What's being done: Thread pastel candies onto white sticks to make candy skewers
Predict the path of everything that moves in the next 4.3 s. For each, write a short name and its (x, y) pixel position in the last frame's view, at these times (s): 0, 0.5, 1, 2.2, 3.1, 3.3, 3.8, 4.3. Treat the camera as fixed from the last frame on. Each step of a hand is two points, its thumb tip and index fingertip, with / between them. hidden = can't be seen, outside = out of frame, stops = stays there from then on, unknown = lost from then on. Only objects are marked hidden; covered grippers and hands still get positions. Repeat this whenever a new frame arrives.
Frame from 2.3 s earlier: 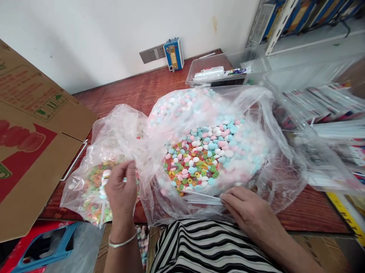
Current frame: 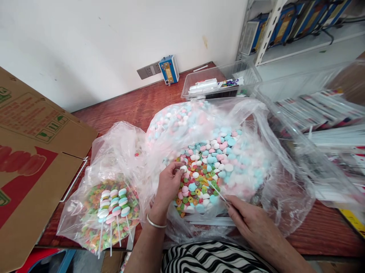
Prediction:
white stick: (219, 193) (215, 193) (199, 186) (203, 187) (221, 190) (221, 192) (215, 195) (218, 190)
pink and white candy: (184, 168) (178, 174) (180, 174) (195, 174) (218, 185) (217, 186) (211, 189) (214, 184)
green gummy ring: hidden hidden hidden hidden hidden hidden (202, 179) (211, 181)
left hand: (182, 169)/(183, 165) (176, 173)/(179, 172) (182, 176)/(180, 167) (199, 178)/(196, 172) (199, 177)/(204, 178) (200, 177)/(205, 180) (203, 177)/(202, 177) (195, 181)/(199, 180)
right hand: (230, 207)/(221, 204) (227, 206)/(217, 203) (207, 195)/(200, 196) (207, 193)/(205, 203) (224, 193)/(223, 203) (222, 194)/(224, 207) (217, 197)/(223, 211) (221, 194)/(226, 207)

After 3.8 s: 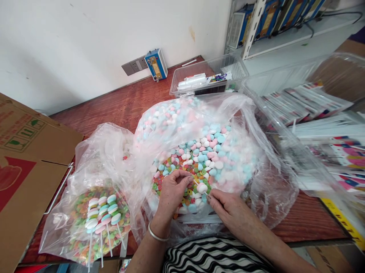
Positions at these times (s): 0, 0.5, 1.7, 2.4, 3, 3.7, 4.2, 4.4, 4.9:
white stick: (206, 193) (209, 188) (207, 196) (206, 193) (210, 183) (208, 182) (211, 182) (212, 181) (209, 179)
pink and white candy: (202, 188) (205, 183) (203, 190) (202, 187) (211, 184) (210, 186) (213, 184) (214, 184) (210, 180)
green gummy ring: (193, 179) (202, 180) (200, 186) (200, 183) (208, 180) (207, 182) (210, 180) (211, 180) (207, 177)
left hand: (194, 177)/(192, 177) (186, 181)/(191, 179) (192, 181)/(191, 182) (191, 183)/(194, 180) (179, 186)/(186, 178) (182, 187)/(181, 182) (188, 158)/(191, 160) (187, 164)/(195, 162) (189, 162)/(189, 159)
right hand: (208, 196)/(214, 210) (211, 192)/(217, 205) (210, 200)/(216, 214) (213, 203)/(209, 209) (212, 192)/(213, 202) (212, 192)/(211, 202) (215, 191)/(214, 201) (216, 190)/(216, 201) (214, 189)/(213, 198)

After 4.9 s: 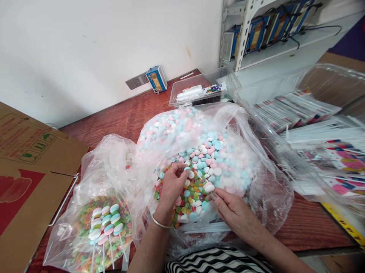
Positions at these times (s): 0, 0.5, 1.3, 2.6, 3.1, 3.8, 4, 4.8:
blue and white candy: (187, 170) (192, 175) (192, 173) (194, 176) (200, 180) (204, 175) (206, 172) (206, 177)
left hand: (188, 170)/(188, 167) (192, 180)/(194, 173) (193, 176)/(194, 173) (198, 180)/(195, 174) (199, 185)/(200, 179) (181, 178)/(186, 177) (189, 176)/(194, 176) (195, 179)/(197, 177)
right hand: (213, 195)/(212, 205) (213, 195)/(213, 206) (214, 195)/(214, 205) (208, 197)/(207, 207) (206, 193)/(202, 200) (217, 196)/(218, 208) (219, 195)/(220, 206) (220, 199)/(221, 211)

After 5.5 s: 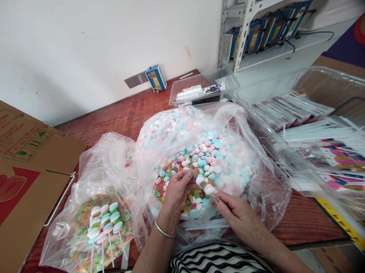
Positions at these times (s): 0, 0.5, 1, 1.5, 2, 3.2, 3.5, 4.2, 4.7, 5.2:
white stick: (208, 189) (208, 190) (218, 183) (217, 190) (213, 191) (215, 186) (210, 188) (220, 180) (221, 180) (222, 172)
pink and white candy: (209, 190) (210, 191) (219, 183) (219, 191) (214, 193) (215, 185) (210, 186) (220, 180) (221, 180) (222, 172)
blue and white candy: (200, 180) (202, 180) (211, 172) (210, 179) (206, 182) (209, 178) (204, 177) (216, 170) (215, 170) (216, 163)
left hand: (193, 172)/(195, 173) (197, 175)/(198, 174) (188, 178)/(193, 176) (199, 177)/(200, 178) (201, 176)/(199, 178) (196, 169)/(200, 168) (200, 166)/(206, 166) (191, 158)/(192, 155) (192, 154)/(195, 146) (202, 155)/(204, 147)
right hand: (215, 200)/(215, 211) (215, 201)/(218, 215) (225, 194)/(225, 205) (223, 200)/(225, 213) (219, 203)/(220, 215) (220, 197)/(221, 208) (216, 195)/(217, 208) (224, 189)/(221, 197) (226, 188)/(222, 197) (226, 180)/(221, 187)

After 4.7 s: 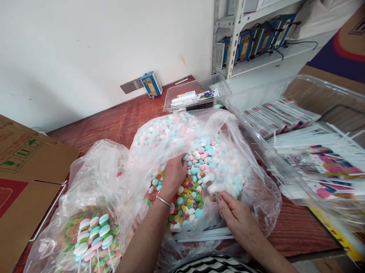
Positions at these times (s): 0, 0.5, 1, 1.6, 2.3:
white stick: (213, 189) (214, 181) (207, 186) (202, 190) (201, 190)
pink and white candy: (213, 189) (214, 181) (207, 186) (203, 191) (201, 189)
blue and white candy: (208, 179) (208, 172) (201, 177) (196, 181) (194, 180)
pale pink candy: hidden (192, 160) (186, 166) (183, 167) (187, 169)
left hand: (186, 161)/(188, 153) (195, 163)/(197, 155) (188, 166)/(187, 161) (187, 171)/(183, 162) (190, 172)/(188, 167)
right hand: (218, 198)/(215, 207) (218, 190)/(213, 197) (213, 195)/(214, 207) (208, 199)/(209, 212) (205, 197)/(202, 208)

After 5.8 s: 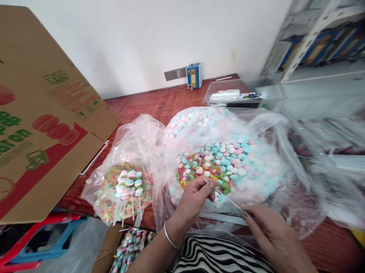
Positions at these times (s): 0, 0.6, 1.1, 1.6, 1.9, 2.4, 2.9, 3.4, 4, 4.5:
white stick: (227, 198) (222, 191) (259, 206) (274, 210) (272, 209) (270, 208) (238, 180) (236, 178) (237, 181) (235, 181)
pink candy: hidden hidden hidden hidden hidden hidden (228, 162) (225, 161) (227, 165) (229, 171)
left hand: (214, 182)/(221, 185) (217, 181)/(220, 182) (238, 209)/(255, 206) (204, 153)/(211, 154) (205, 154)/(213, 152) (217, 157)/(223, 156) (231, 165)/(227, 158) (228, 163)/(225, 158) (232, 168)/(228, 163) (232, 174)/(232, 169)
right hand: (244, 214)/(239, 211) (234, 201)/(226, 199) (264, 180)/(255, 176) (268, 186)/(255, 183) (266, 187)/(252, 184) (263, 186)/(249, 185) (242, 183)/(232, 167) (241, 189)/(231, 170) (241, 186)/(230, 169) (238, 184)/(229, 181)

